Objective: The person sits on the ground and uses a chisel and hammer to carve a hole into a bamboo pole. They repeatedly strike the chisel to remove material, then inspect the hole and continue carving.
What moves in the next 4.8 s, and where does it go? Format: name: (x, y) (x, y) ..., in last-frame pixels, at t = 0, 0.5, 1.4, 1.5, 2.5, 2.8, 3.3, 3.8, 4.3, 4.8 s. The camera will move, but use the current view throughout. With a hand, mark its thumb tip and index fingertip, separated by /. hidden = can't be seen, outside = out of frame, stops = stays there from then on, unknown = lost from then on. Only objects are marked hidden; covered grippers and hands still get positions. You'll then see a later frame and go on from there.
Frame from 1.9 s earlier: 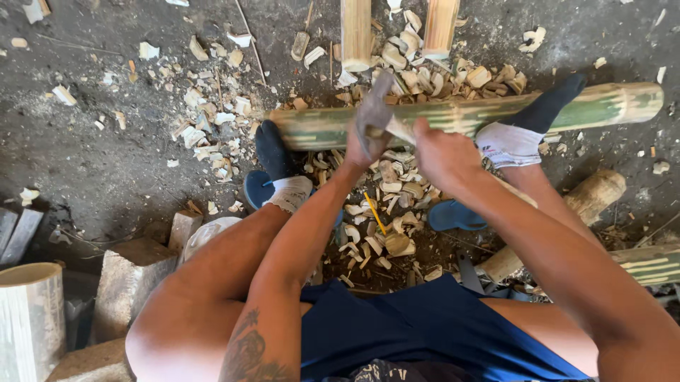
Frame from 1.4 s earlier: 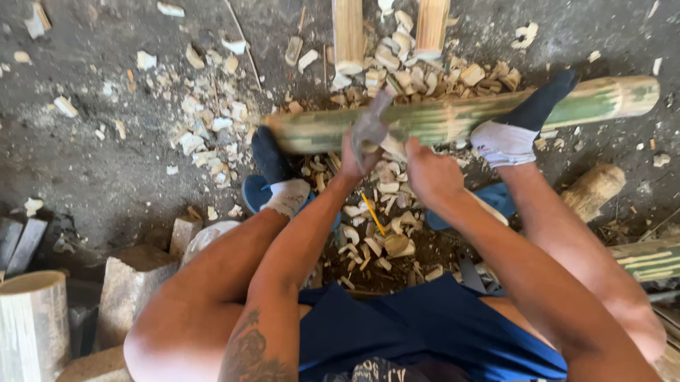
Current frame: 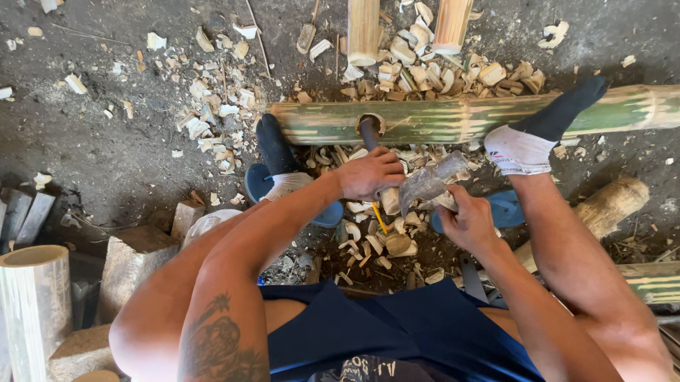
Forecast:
claw hammer with wooden handle: (441, 194) (443, 210) (536, 257) (483, 220) (430, 179) (433, 181) (511, 195) (467, 194) (442, 151) (461, 176)
gouge chisel with wooden handle: (379, 164) (381, 161) (377, 144) (379, 143) (372, 161) (372, 157) (375, 137) (374, 138) (384, 152) (388, 160)
left hand: (380, 195)/(403, 181) (389, 192)/(402, 165) (391, 169)/(393, 136) (390, 170)/(394, 139) (367, 188)/(392, 168) (375, 190)/(392, 163) (381, 160)/(389, 126) (380, 158)/(386, 127) (411, 160)/(414, 133) (384, 165)/(408, 167)
right hand: (436, 202)/(444, 188) (432, 219)/(436, 203) (440, 210)/(436, 201) (432, 202)/(430, 199) (429, 191)/(439, 198) (433, 197)/(438, 192) (413, 165)/(421, 154) (405, 169)/(414, 162) (442, 164)/(440, 165) (455, 187)/(465, 193)

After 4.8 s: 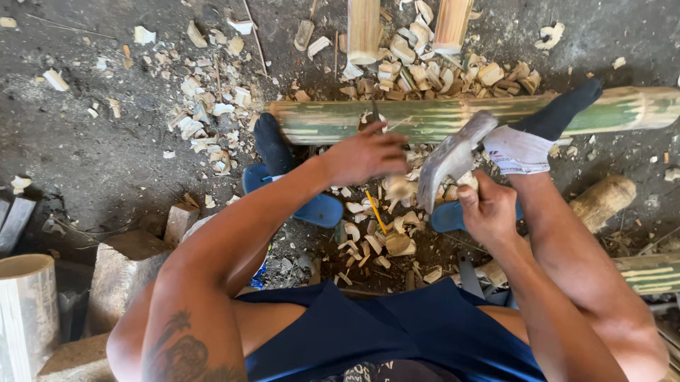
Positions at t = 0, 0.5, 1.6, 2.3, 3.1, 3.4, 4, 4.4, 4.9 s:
claw hammer with wooden handle: (462, 175) (409, 229) (399, 225) (404, 218) (410, 192) (410, 238) (407, 180) (431, 205) (423, 200)
gouge chisel with wooden handle: (388, 159) (380, 161) (383, 156) (383, 147) (379, 143) (381, 154) (374, 131) (388, 145) (393, 145)
left hand: (384, 164)/(409, 166) (367, 193)/(390, 186) (379, 177)/(403, 161) (368, 179)/(396, 169) (379, 169)/(398, 156) (372, 174)/(396, 151) (376, 156)/(389, 152) (393, 177)/(414, 167) (392, 171)/(419, 156)
right hand: (457, 187)/(466, 192) (410, 244)/(436, 233) (398, 233)/(422, 221) (402, 232)/(426, 223) (400, 215)/(423, 212) (394, 242)/(419, 223) (404, 186)/(425, 188) (430, 216)/(445, 205) (420, 214)/(440, 212)

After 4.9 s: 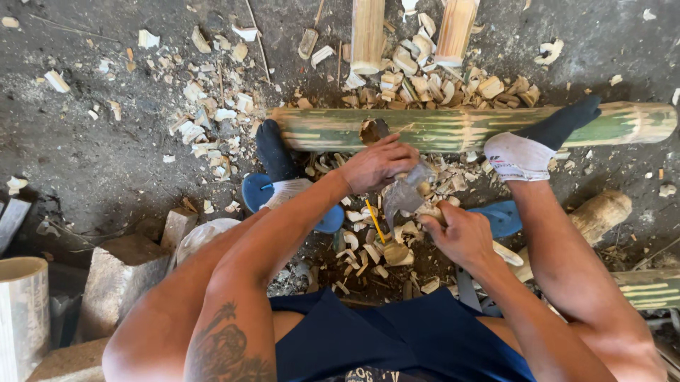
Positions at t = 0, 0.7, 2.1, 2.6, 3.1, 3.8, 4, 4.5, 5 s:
claw hammer with wooden handle: (425, 209) (424, 179) (422, 220) (401, 244) (398, 198) (432, 135) (400, 119) (396, 96) (454, 107)
gouge chisel with wooden handle: (395, 155) (387, 145) (372, 161) (375, 160) (370, 148) (368, 113) (367, 104) (362, 90) (336, 72)
left hand: (394, 180)/(421, 166) (390, 173)/(411, 146) (370, 183)/(392, 167) (377, 177)/(391, 159) (371, 169)/(386, 142) (376, 139)/(390, 113) (381, 128)/(387, 100) (386, 113)/(389, 86) (367, 85)/(348, 57)
right hand: (422, 224)/(442, 222) (425, 202)/(433, 197) (416, 230)/(434, 226) (391, 240)/(415, 225) (381, 203)/(406, 197) (439, 161)/(433, 150) (403, 131)/(408, 122) (401, 105)/(409, 118) (454, 124)/(449, 137)

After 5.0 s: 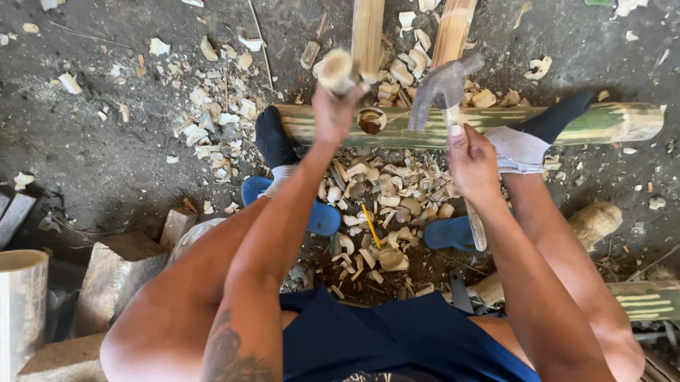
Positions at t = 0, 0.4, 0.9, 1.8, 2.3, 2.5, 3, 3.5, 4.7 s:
claw hammer with wooden handle: (452, 115) (465, 127) (400, 111) (400, 85) (447, 84) (457, 74) (409, 48) (405, 88) (402, 196)
gouge chisel with wooden handle: (338, 81) (375, 93) (369, 101) (380, 94) (362, 110) (358, 98) (372, 73) (376, 131) (291, 85)
left hand: (367, 93)/(350, 66) (395, 102)/(384, 75) (394, 99)/(383, 77) (401, 105)/(389, 76) (383, 118)/(374, 97) (380, 98)/(369, 82) (389, 90)/(385, 75) (392, 140)/(390, 117) (315, 115)/(342, 96)
right hand: (452, 130)/(447, 144) (470, 143)/(461, 163) (402, 127)/(423, 125) (406, 95)/(410, 112) (444, 99)/(447, 115) (458, 97)/(455, 115) (415, 76)/(418, 94) (415, 106)/(419, 108) (392, 176)/(394, 158)

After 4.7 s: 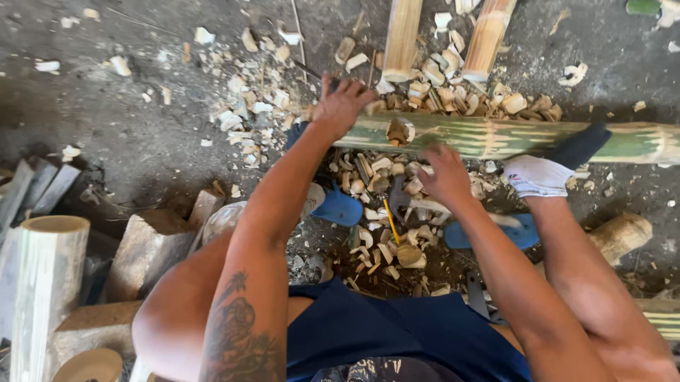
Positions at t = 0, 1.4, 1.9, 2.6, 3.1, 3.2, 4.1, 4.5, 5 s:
claw hammer with wooden handle: (427, 204) (427, 204) (427, 204) (438, 202) (627, 124) outside (596, 132) (536, 113) (444, 211)
gouge chisel with wooden handle: (324, 81) (351, 74) stops
short pale bamboo tube: (403, 37) outside (424, 62) (479, 87) (482, 93) (483, 87) (487, 124) (487, 119) (495, 123)
left hand: (346, 111)/(374, 94) (368, 86)/(372, 82) (425, 75)/(408, 69) (459, 123)/(438, 61) (467, 122)/(449, 54) (467, 119)/(449, 50) (507, 125)/(477, 34) (497, 133)/(469, 37) (495, 132)/(471, 53)
right hand: (416, 177)/(420, 160) (403, 85)/(390, 84) (452, 149)/(422, 151) (441, 213)/(448, 203) (598, 143)/(618, 143) outside (624, 183)/(642, 158) (541, 154)/(555, 136) (443, 219)/(448, 204)

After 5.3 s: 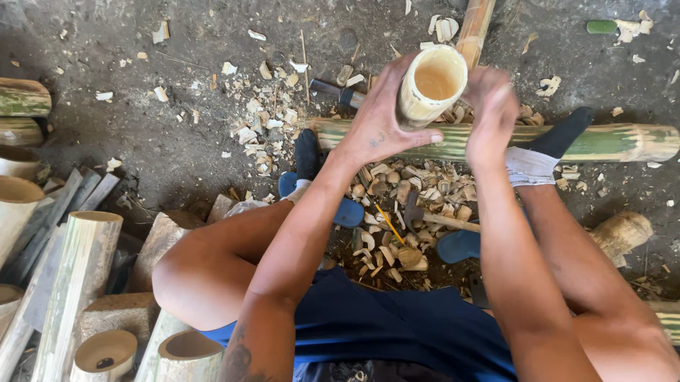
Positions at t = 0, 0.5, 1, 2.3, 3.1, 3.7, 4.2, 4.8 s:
long green bamboo pole with hole: (494, 141) (494, 141) (494, 141) (478, 127) (339, 136) (321, 139) (348, 137) (323, 134)
short pale bamboo tube: (427, 91) (421, 109) (547, 29) (368, 28) stops
yellow pencil: (388, 223) (388, 223) (388, 223) (388, 223) (388, 223) (370, 218) (438, 174) (436, 161)
left hand: (440, 140)/(413, 55) (454, 140)/(429, 70) (487, 79)/(457, 1) (397, 159)/(417, 115) (340, 167)/(355, 124) (345, 151)/(365, 125) (383, 164)/(397, 134) (377, 167)/(391, 129)
right hand: (467, 98)/(450, 93) (483, 75)/(442, 80) outside (441, 126)/(449, 116) (420, 172)/(421, 130) (382, 228)/(384, 227) (430, 172)/(433, 164) (419, 156)/(423, 154)

